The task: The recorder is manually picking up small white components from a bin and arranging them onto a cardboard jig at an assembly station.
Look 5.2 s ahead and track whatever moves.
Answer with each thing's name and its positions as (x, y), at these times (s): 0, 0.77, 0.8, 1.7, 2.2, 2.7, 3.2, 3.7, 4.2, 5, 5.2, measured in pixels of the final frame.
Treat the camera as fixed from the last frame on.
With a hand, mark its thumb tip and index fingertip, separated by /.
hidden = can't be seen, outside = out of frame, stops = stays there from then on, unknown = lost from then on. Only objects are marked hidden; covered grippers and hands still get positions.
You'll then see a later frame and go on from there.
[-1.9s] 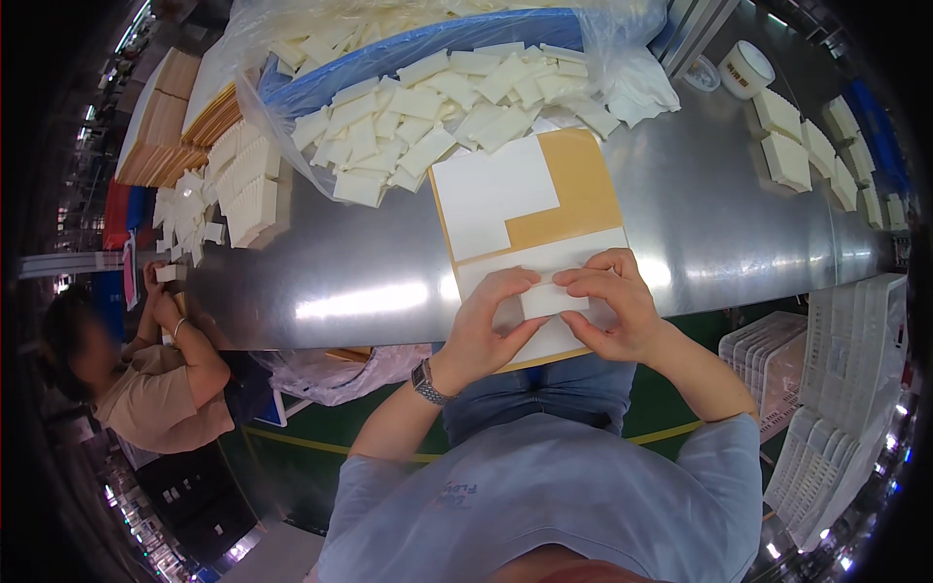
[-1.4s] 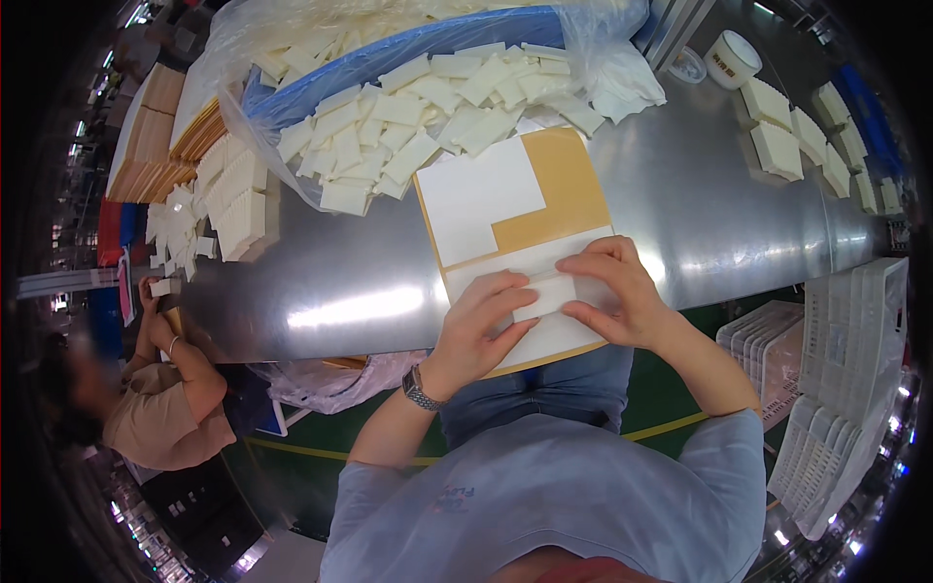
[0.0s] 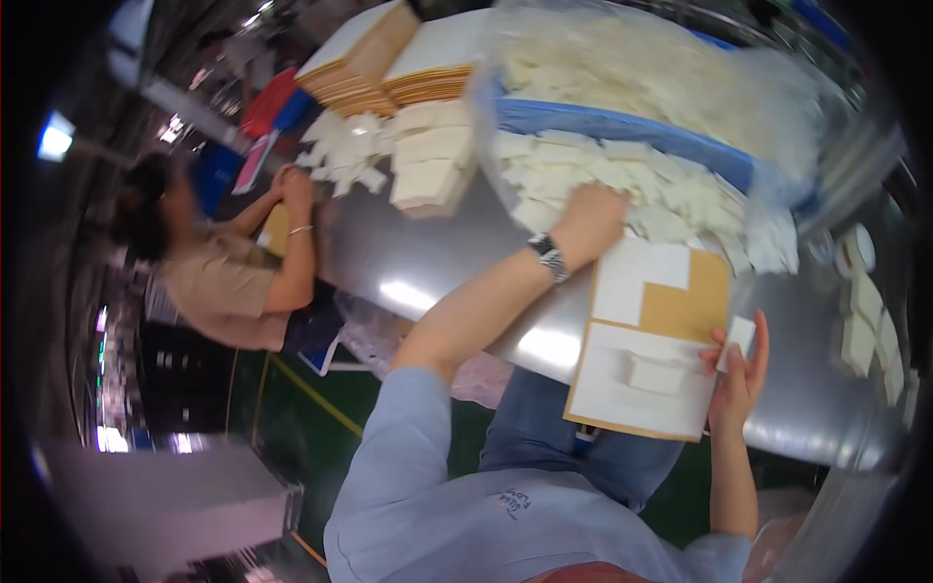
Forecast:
small white rectangular piece: (736, 344) (725, 344) (725, 345) (723, 349) (721, 345) (718, 336) (719, 337) (718, 337) (717, 336) (703, 329) (702, 329)
small white rectangular piece: hidden (539, 191) (538, 188) (524, 189) (528, 189) (526, 187) (528, 187) (530, 189) (526, 190) (656, 357) (655, 360)
left hand: (611, 221)/(615, 207) (541, 201)/(532, 187) (539, 200)/(527, 185) (531, 197)/(517, 181) (526, 192)/(521, 181) (522, 190)/(522, 180) (523, 190)/(523, 180) (524, 191)/(524, 182) (520, 193)/(520, 183) (641, 376)/(656, 365) (646, 381)/(659, 371)
right hand: (731, 344)/(755, 311) (720, 341)/(733, 329) (718, 343)/(731, 335) (700, 365)/(726, 365) (705, 363)/(724, 363) (709, 355)/(719, 355) (712, 351)/(722, 352) (712, 354)/(721, 354) (708, 354)/(719, 351) (697, 350)/(707, 340) (694, 351)/(705, 342)

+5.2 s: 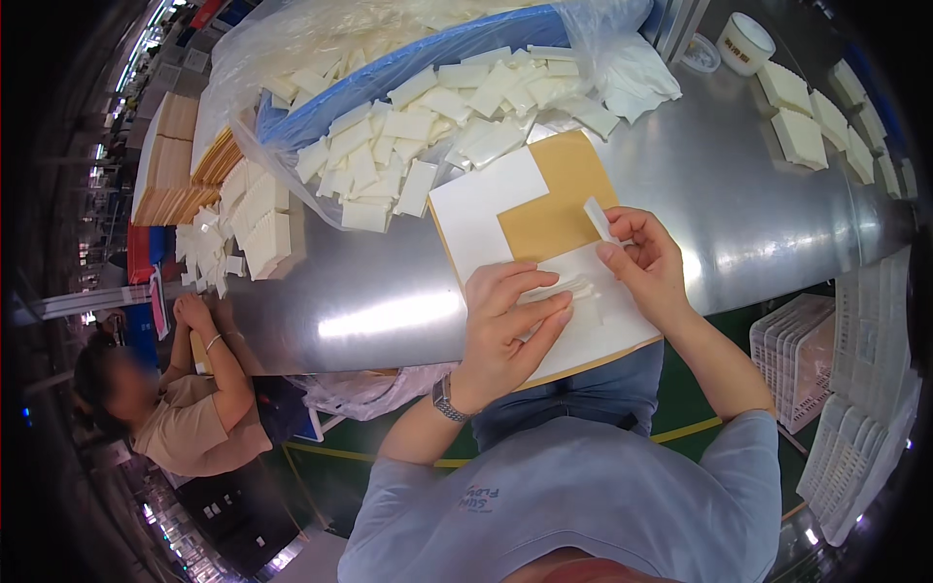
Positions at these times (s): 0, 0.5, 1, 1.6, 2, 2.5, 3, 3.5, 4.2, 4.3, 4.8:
small white rectangular piece: (599, 220) (602, 214) (572, 321) (567, 316) hidden hidden hidden hidden hidden hidden hidden
left hand: (559, 315)/(566, 298) (564, 338)/(550, 297) (555, 338)/(530, 292) (560, 335)/(540, 295) (561, 336)/(560, 311) (561, 332)/(567, 305) (561, 334)/(571, 306) (561, 333)/(575, 309) (557, 331)/(574, 308) stops
right hand: (603, 249)/(611, 232) (612, 244)/(617, 225) (591, 332)/(584, 304) (587, 325)/(574, 301) (586, 325)/(580, 289) (591, 325)/(590, 271) (597, 323)/(598, 271) (596, 320)/(593, 275) (596, 320)/(597, 291) stops

